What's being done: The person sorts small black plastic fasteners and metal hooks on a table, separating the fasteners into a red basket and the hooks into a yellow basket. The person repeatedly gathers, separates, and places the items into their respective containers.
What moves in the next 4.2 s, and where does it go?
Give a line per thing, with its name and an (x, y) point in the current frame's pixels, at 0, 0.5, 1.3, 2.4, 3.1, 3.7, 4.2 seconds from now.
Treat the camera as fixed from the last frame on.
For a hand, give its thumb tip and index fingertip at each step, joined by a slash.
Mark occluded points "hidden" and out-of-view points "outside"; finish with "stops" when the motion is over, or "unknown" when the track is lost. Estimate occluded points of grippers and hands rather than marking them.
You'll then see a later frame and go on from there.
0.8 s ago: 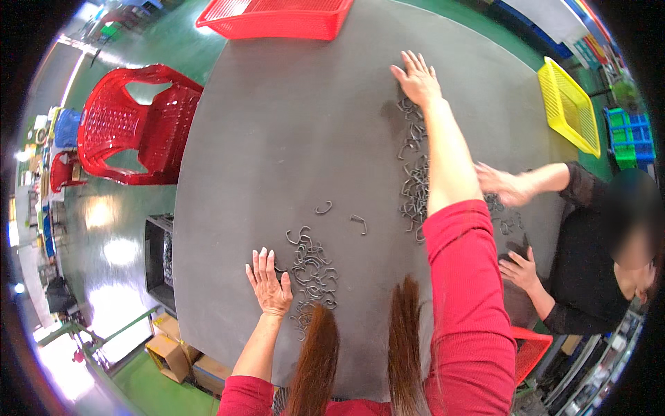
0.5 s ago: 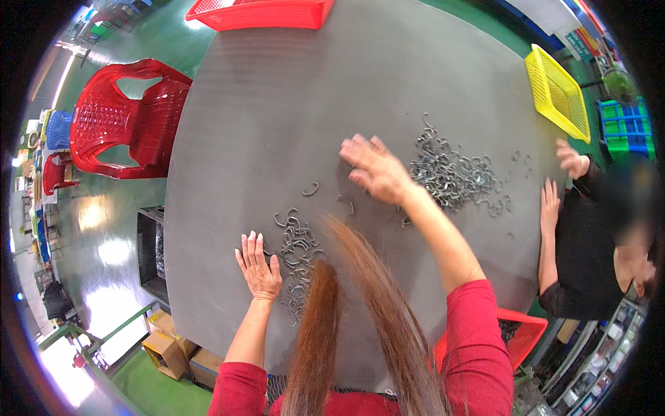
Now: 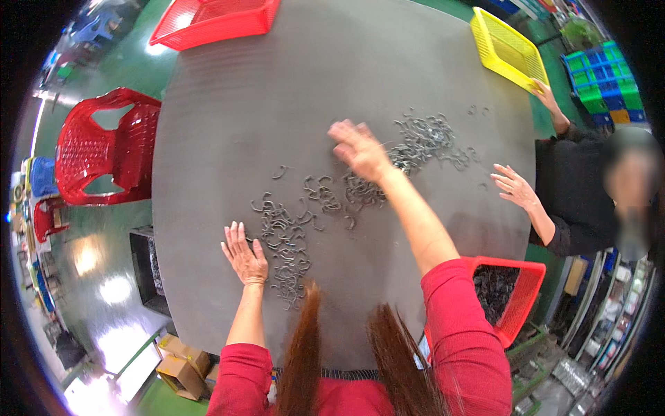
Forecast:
pile of metal hooks: (384, 166) (352, 187) (298, 234) (293, 249) (198, 280) (158, 278) (158, 278)
left hand: (255, 241)/(239, 225) (249, 244)/(235, 228) (256, 240)/(239, 223) (300, 215)/(312, 196) (192, 276)/(195, 266) (139, 289)/(140, 281) (155, 324)/(156, 314)
right hand: (338, 151)/(333, 134) (489, 148)/(503, 156) (298, 231)/(291, 213) (321, 240)/(334, 218) (193, 281)/(198, 268) (271, 231)/(289, 218) (211, 268)/(212, 251)

